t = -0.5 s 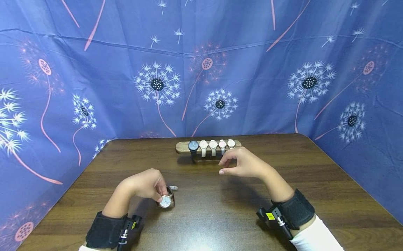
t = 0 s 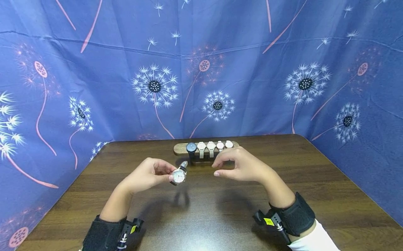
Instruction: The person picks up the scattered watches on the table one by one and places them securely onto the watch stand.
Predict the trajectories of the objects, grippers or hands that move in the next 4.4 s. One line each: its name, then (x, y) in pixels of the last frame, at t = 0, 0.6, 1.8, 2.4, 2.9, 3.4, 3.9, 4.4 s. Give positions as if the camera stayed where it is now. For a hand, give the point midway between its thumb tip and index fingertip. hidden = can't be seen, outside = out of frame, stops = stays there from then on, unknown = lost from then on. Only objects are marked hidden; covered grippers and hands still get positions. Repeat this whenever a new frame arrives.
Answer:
white-faced watch with dark strap: (179, 176) (197, 154) (199, 159) (182, 149) (169, 145) (168, 144) (173, 146) (175, 147)
left hand: (178, 178) (196, 155) (204, 160) (187, 152) (175, 149) (173, 148) (178, 150) (180, 151)
right hand: (218, 173) (205, 157) (205, 162) (236, 138) (244, 141) (242, 145) stops

